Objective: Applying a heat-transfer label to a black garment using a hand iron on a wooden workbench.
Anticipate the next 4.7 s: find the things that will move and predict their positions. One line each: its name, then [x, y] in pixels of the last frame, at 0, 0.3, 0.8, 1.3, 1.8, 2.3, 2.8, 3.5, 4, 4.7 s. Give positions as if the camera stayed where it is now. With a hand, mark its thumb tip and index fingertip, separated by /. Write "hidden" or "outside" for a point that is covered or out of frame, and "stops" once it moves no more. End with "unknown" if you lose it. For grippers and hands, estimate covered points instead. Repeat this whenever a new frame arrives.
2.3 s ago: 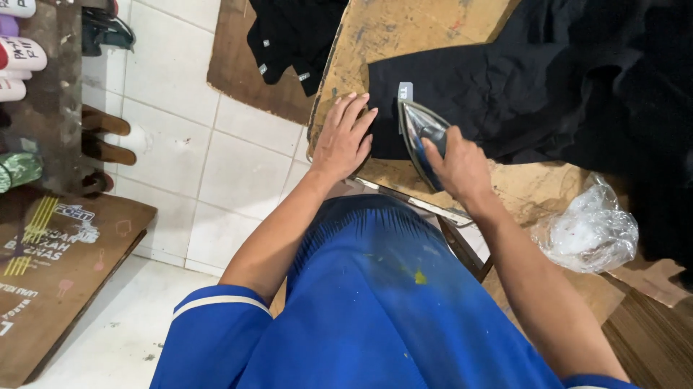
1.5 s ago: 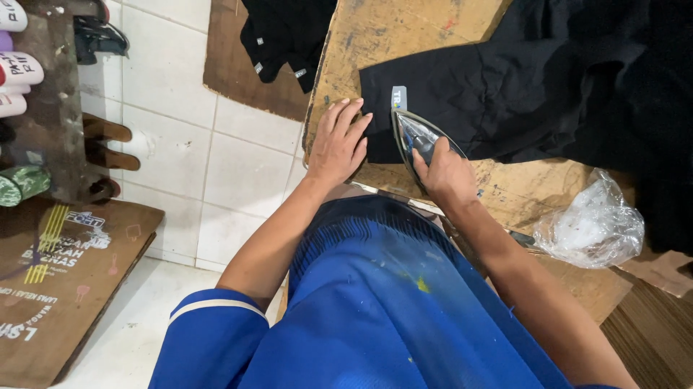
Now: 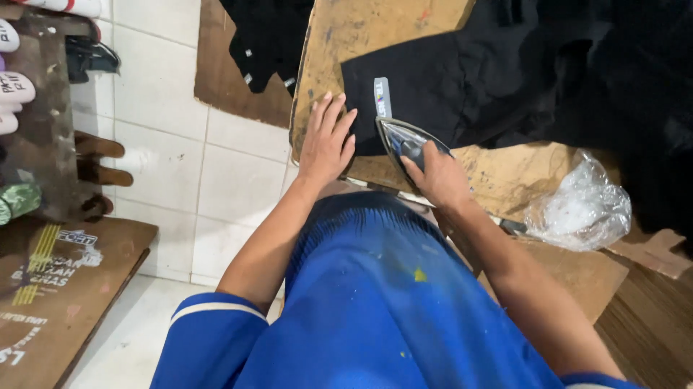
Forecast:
clothes iron: [412, 149] [422, 129] [402, 117] [401, 114] [400, 114] [402, 124] [530, 296] [564, 336] [542, 318] [542, 318]
black T-shirt with sleeve label: [514, 76] [514, 76] [514, 76] [514, 76] [514, 76] [514, 76] [514, 76] [514, 76] [528, 74] [530, 64]
left hand: [354, 134]/[355, 110] [353, 137]/[354, 111] [351, 135]/[353, 109] [350, 134]/[354, 106] [350, 137]/[354, 107] [344, 150]/[348, 120] [338, 160]/[337, 133] [354, 116]/[350, 114] [358, 108]/[355, 117] [359, 107]/[346, 86]
right hand: [402, 161]/[426, 160] [419, 132]/[443, 137] [399, 120]/[423, 124] [398, 120]/[422, 123] [397, 119]/[423, 123] [402, 125]/[427, 126] [567, 283]/[554, 301] [557, 355]/[554, 343] [526, 335]/[520, 334] [558, 79]/[569, 87]

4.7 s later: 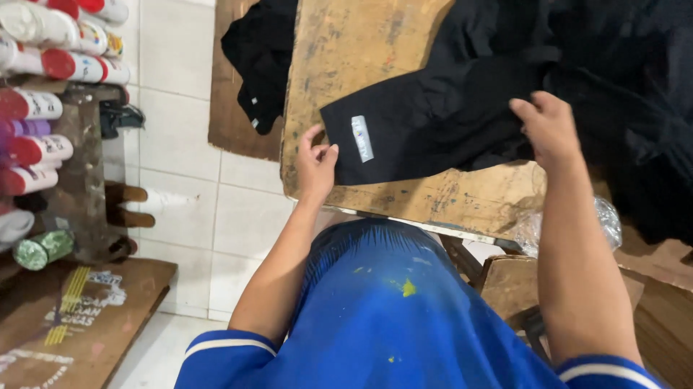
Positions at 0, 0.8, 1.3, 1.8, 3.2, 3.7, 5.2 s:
black T-shirt with sleeve label: [493, 92] [484, 99] [322, 61] [177, 26] [231, 44] [250, 57] [250, 57]
plain black T-shirt: hidden hidden [610, 104] [610, 104] [610, 104] [610, 104] outside
left hand: [334, 146]/[321, 128] [277, 214]/[279, 208] unknown

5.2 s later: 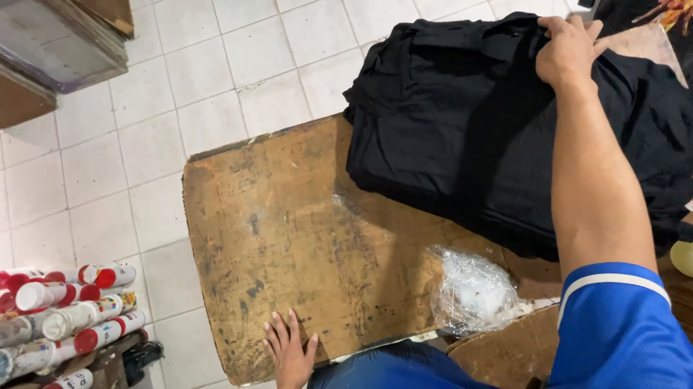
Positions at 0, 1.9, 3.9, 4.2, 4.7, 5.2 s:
plain black T-shirt: [498, 124] hidden [295, 238] [317, 229] [335, 221] [337, 218]
left hand: [316, 332]/[290, 311] [190, 358]/[182, 332] outside/[53, 375] [268, 356]/[256, 336] [285, 349]/[284, 345] [265, 347]/[265, 337]

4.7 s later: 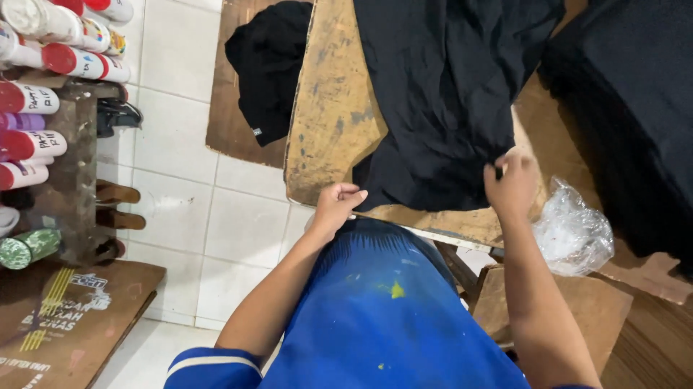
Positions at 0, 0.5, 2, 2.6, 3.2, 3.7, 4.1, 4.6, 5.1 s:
plain black T-shirt: [449, 97] [470, 90] [477, 87] [481, 85] [467, 85] [472, 102] [470, 106] stops
left hand: [365, 194]/[356, 189] [370, 182]/[367, 172] [361, 153]/[358, 140] [345, 122]/[343, 127] [345, 133]/[331, 130] [339, 177]/[331, 163] [374, 180]/[377, 151] [388, 189]/[394, 157] [392, 189]/[401, 158]
right hand: [483, 170]/[499, 165] [622, 118]/[612, 124] [411, 119]/[417, 122] [397, 114]/[404, 106] [406, 185]/[403, 167] [422, 194]/[410, 187] [417, 200]/[411, 182] [491, 138]/[508, 136] [507, 141]/[514, 143]

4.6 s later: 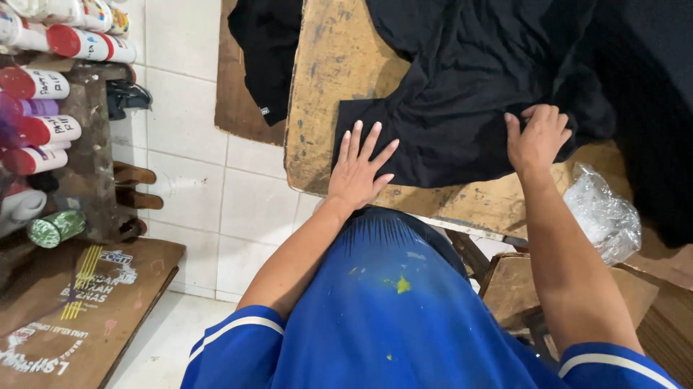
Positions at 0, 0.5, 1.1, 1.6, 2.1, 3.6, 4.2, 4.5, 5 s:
plain black T-shirt: [482, 84] [478, 87] [489, 87] [480, 102] stops
left hand: [392, 175]/[398, 141] [395, 175]/[405, 142] [348, 96]/[341, 100] [389, 136]/[389, 99] [386, 150]/[380, 108] [363, 107]/[366, 91] [398, 170]/[406, 128] [396, 201]/[415, 166] [380, 224]/[407, 197]
right hand: [509, 117]/[528, 114] [527, 120]/[535, 123] [422, 73]/[423, 63] [413, 139]/[412, 107] [423, 142]/[423, 108] [373, 152]/[368, 113] [423, 183]/[425, 142] [442, 202]/[458, 168] [477, 322]/[489, 321]

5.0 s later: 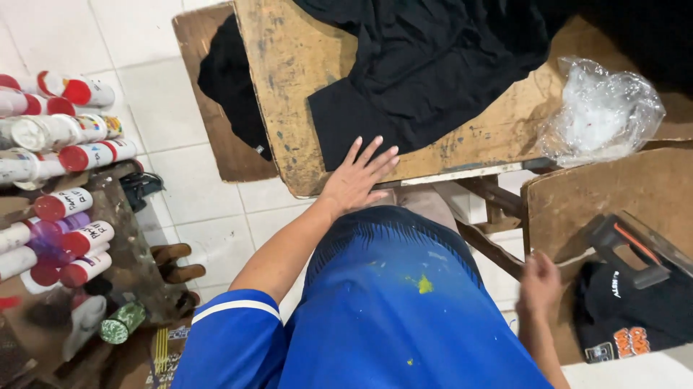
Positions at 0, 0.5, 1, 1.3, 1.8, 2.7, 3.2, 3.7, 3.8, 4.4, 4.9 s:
clothes iron: [637, 249] [657, 284] [660, 276] [457, 259] [307, 161] [338, 146] [362, 190] [596, 261] [642, 251] [654, 256] [638, 252]
left hand: [387, 195]/[400, 159] [365, 207]/[360, 185] [356, 209]/[345, 187] [339, 160]/[333, 129] [319, 148]/[320, 109] [323, 166]/[317, 107] [328, 170]/[319, 112] [326, 196]/[315, 180] [330, 188]/[320, 173] [328, 165]/[326, 164] [331, 161]/[324, 159]
right hand: [529, 258]/[542, 253] [623, 261]/[633, 263] [643, 224]/[636, 230] [449, 202]/[469, 201] [354, 176]/[378, 173] [368, 171]/[398, 172] [378, 179]/[404, 177] [631, 230]/[611, 244] [679, 239]/[652, 247] [655, 274]/[652, 265] [516, 174]/[521, 168]

